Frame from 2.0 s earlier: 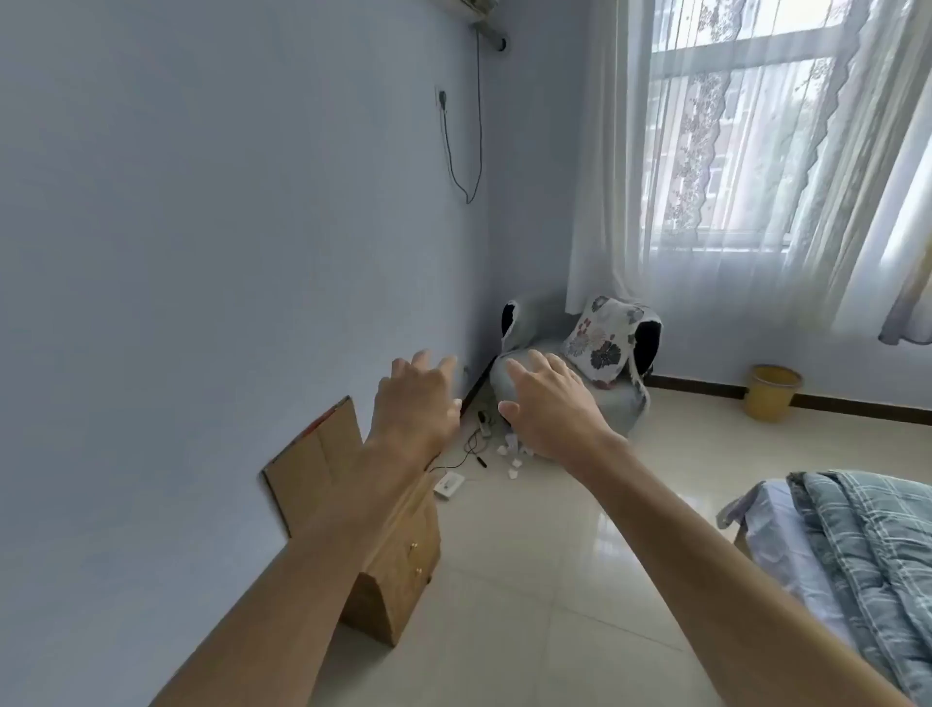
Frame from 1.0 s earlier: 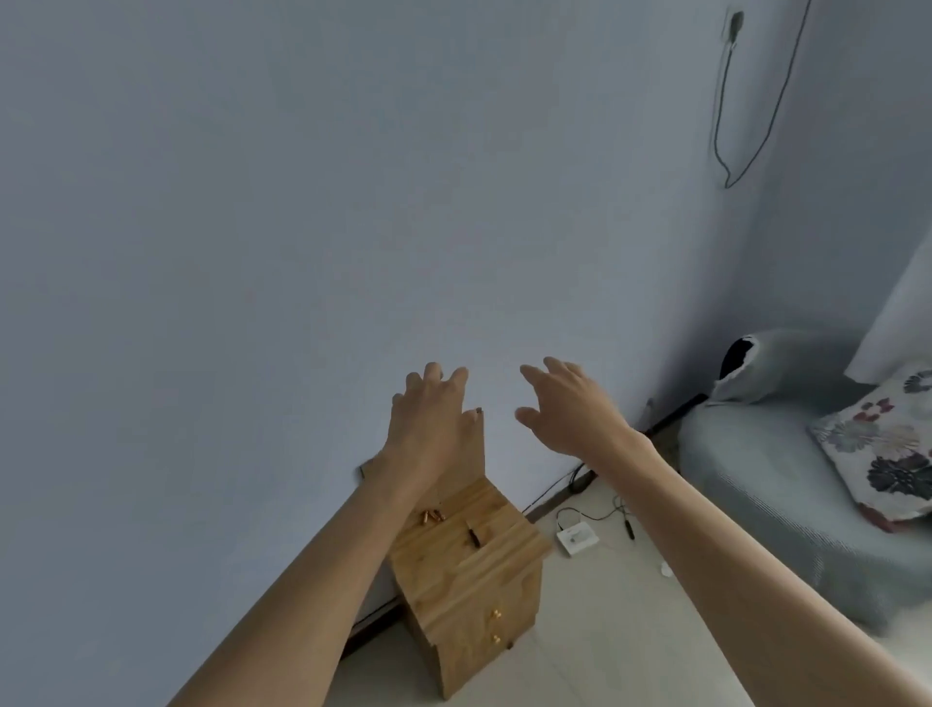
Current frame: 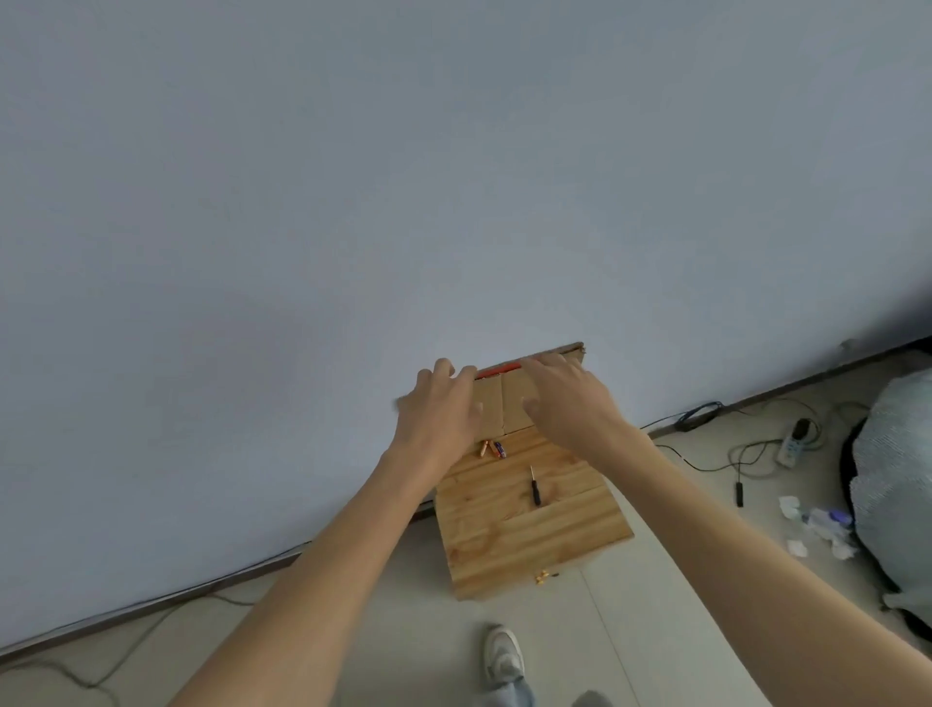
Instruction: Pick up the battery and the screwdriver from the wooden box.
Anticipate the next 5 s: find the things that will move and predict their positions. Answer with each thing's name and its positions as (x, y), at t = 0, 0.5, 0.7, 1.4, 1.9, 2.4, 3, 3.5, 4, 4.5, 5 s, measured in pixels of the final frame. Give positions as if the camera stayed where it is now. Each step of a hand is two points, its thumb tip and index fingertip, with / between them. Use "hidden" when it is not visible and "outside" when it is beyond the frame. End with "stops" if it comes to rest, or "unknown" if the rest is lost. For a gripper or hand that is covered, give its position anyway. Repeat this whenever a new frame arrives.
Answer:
bunch of orange and blue batteries: (492, 449) (492, 449) (492, 449) (492, 449) (517, 438) (513, 447) (511, 453) stops
left hand: (473, 397)/(468, 370) (493, 442)/(486, 413) (496, 456)/(487, 427) (506, 465)/(494, 438) (524, 454)/(523, 435) (522, 461)/(519, 442) stops
right hand: (538, 394)/(533, 374) (543, 440)/(542, 430) (538, 463)/(539, 447) (525, 487)/(533, 465) (531, 485)/(533, 465) (532, 484)/(533, 463) (537, 487)/(540, 484) stops

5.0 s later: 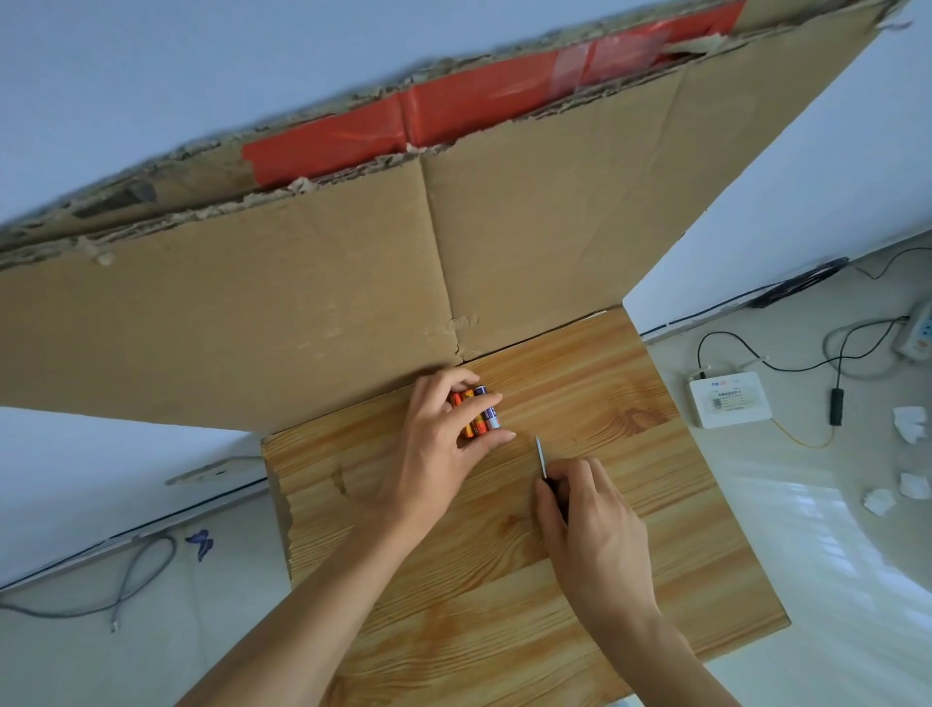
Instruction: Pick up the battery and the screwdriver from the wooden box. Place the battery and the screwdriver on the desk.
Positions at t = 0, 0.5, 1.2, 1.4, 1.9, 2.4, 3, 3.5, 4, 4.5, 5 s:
bunch of orange and blue batteries: (475, 413) (477, 415) (473, 413) (474, 416) (472, 417) (917, 574) hidden hidden hidden hidden hidden
small black-handled screwdriver: (549, 481) (550, 478) (549, 478) (550, 477) (560, 459) outside hidden hidden hidden hidden hidden
left hand: (507, 429)/(493, 394) (504, 429)/(494, 394) (505, 428)/(487, 397) (504, 425)/(486, 397) (506, 438)/(491, 396) outside unknown
right hand: (544, 484)/(550, 483) (549, 482)/(552, 482) (549, 480)/(551, 482) (551, 480)/(553, 482) (563, 466)/(562, 468) outside unknown

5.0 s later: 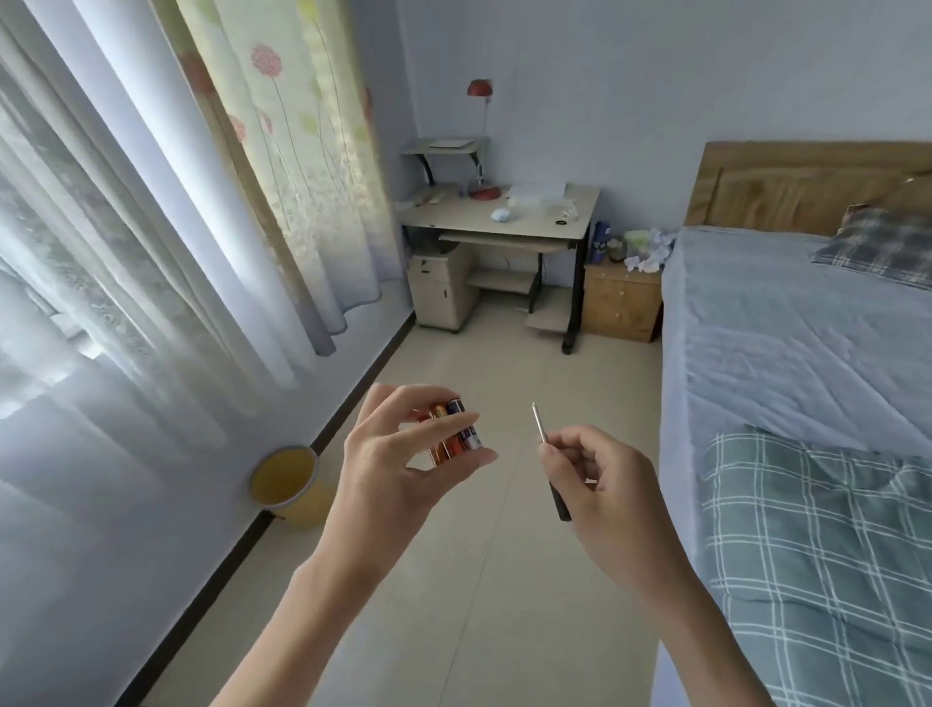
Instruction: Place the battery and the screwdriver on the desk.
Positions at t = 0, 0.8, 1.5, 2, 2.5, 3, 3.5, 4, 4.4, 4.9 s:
bunch of orange and blue batteries: (451, 433) (426, 227) (449, 169) (467, 140) (493, 128) (513, 149) (518, 199) stops
small black-handled screwdriver: (550, 464) (477, 244) (486, 178) (500, 153) (533, 139) (557, 160) (561, 208) stops
left hand: (487, 452)/(473, 420) (439, 234)/(438, 225) (458, 176)/(458, 167) (474, 144)/(474, 139) (497, 133)/(498, 127) (519, 152)/(518, 149) (523, 202)/(523, 200) (524, 209)/(525, 207) (523, 208)/(526, 205) (500, 209)/(507, 204)
right hand: (546, 446)/(541, 464) (476, 236)/(476, 243) (485, 176)/(483, 179) (500, 150)/(499, 153) (533, 136)/(533, 137) (557, 159)/(557, 160) (561, 207)/(562, 208) stops

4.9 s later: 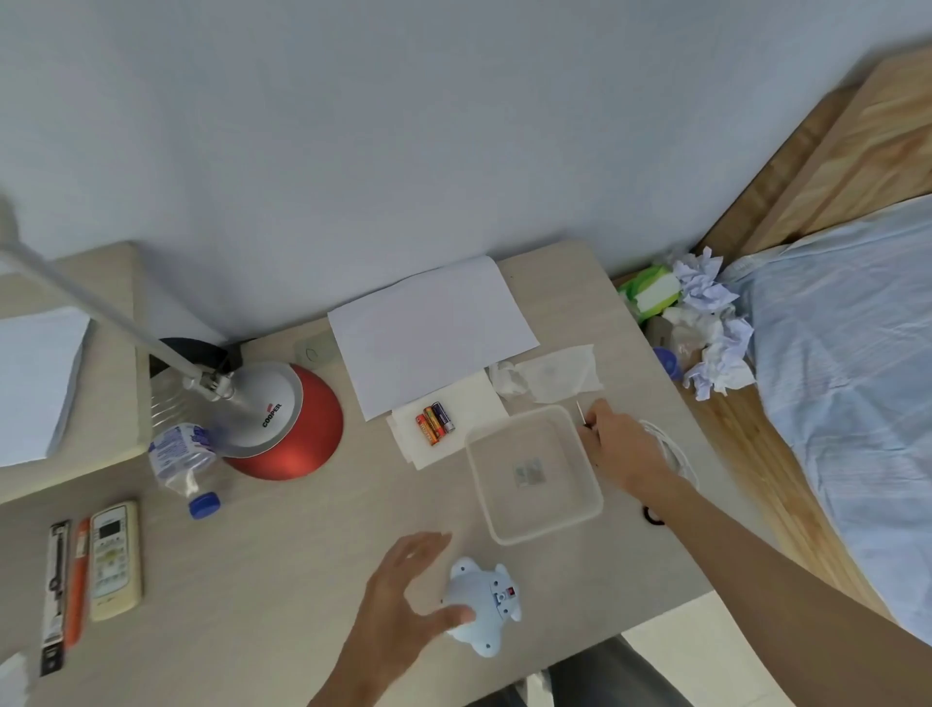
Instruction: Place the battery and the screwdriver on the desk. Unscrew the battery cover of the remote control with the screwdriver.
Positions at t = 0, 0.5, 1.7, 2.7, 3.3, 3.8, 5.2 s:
small black-handled screwdriver: (587, 424) (623, 421) (555, 604) (547, 605) (555, 601) (551, 598) (562, 597)
light blue battery cover: (476, 605) (479, 604) (483, 607) (486, 605) (490, 607) (494, 604) (497, 606)
left hand: (474, 615)/(455, 539) (507, 648)/(483, 568) (510, 646)/(479, 573) (509, 645)/(482, 572) (515, 644)/(487, 570) (520, 645)/(491, 571) (525, 647)/(499, 572)
right hand: (584, 429)/(595, 430) (615, 416)/(627, 419) (550, 596)/(545, 596) (538, 604)/(543, 585) (539, 593)/(560, 591) (549, 592)/(552, 588) (550, 592)/(565, 590)

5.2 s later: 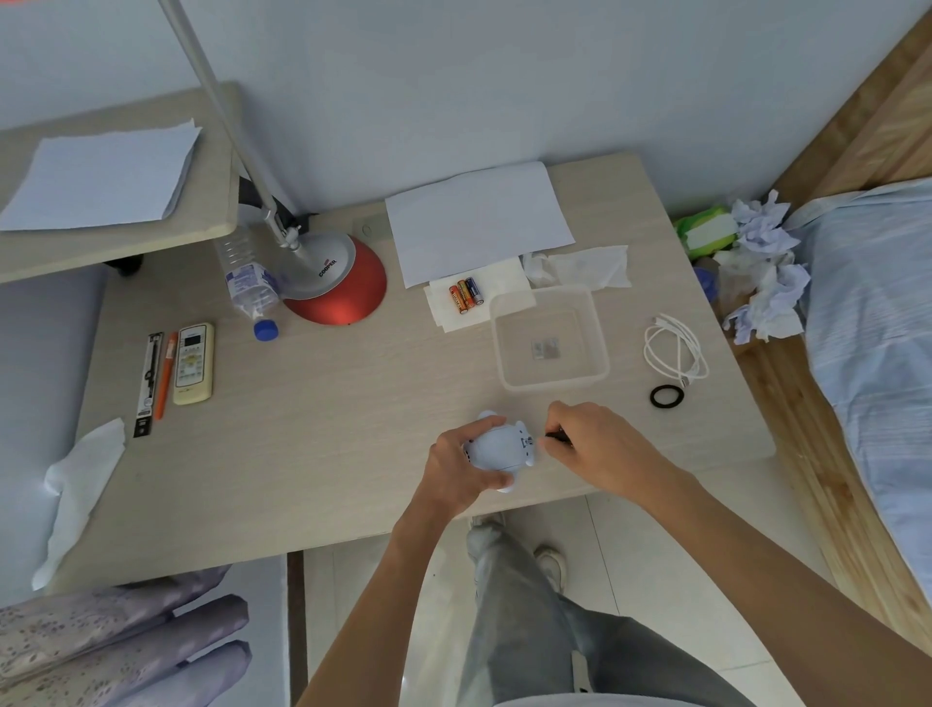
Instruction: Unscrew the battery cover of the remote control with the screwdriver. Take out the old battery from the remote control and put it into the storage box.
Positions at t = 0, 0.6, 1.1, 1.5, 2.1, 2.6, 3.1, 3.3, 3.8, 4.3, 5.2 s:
small black-handled screwdriver: (556, 434) (556, 439) (557, 440) (584, 429) (620, 400) (614, 407) stops
light blue battery cover: (498, 448) (498, 449) (500, 449) (499, 450) (494, 450) (484, 452) (483, 451) (486, 453) (485, 457) (477, 442) (338, 439)
left hand: (517, 482)/(504, 423) (516, 484)/(503, 425) (521, 483)/(509, 424) (518, 485)/(507, 426) (515, 481)/(497, 426) (491, 477)/(481, 422) (474, 474)/(501, 429) (471, 479)/(505, 433) (474, 484)/(506, 434) (480, 465)/(498, 434) (342, 459)/(348, 427)
right hand: (547, 435)/(561, 437) (551, 438)/(559, 435) (558, 438)/(555, 430) (571, 426)/(588, 434) (622, 400)/(635, 407) (515, 481)/(502, 420) (507, 470)/(497, 426) stops

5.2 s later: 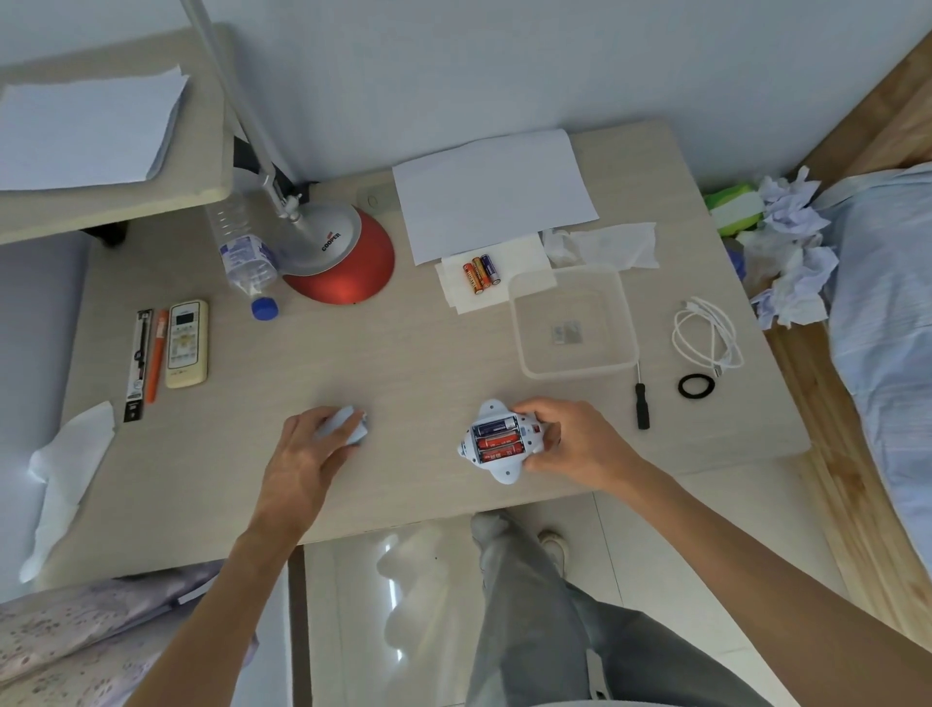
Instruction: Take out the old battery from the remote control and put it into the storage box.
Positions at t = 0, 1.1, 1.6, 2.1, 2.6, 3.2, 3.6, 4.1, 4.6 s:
dark blue battery: (494, 427) hidden hidden (505, 431) (498, 435) (524, 362) (569, 322) (572, 320) (569, 303)
left hand: (348, 447)/(355, 414) (505, 465)/(517, 422) (507, 474)/(516, 427) (502, 435)/(513, 415) (510, 441)/(513, 425) (529, 362)/(532, 348) (573, 321)/(581, 319) (580, 328)/(576, 317) (505, 493)/(491, 421)

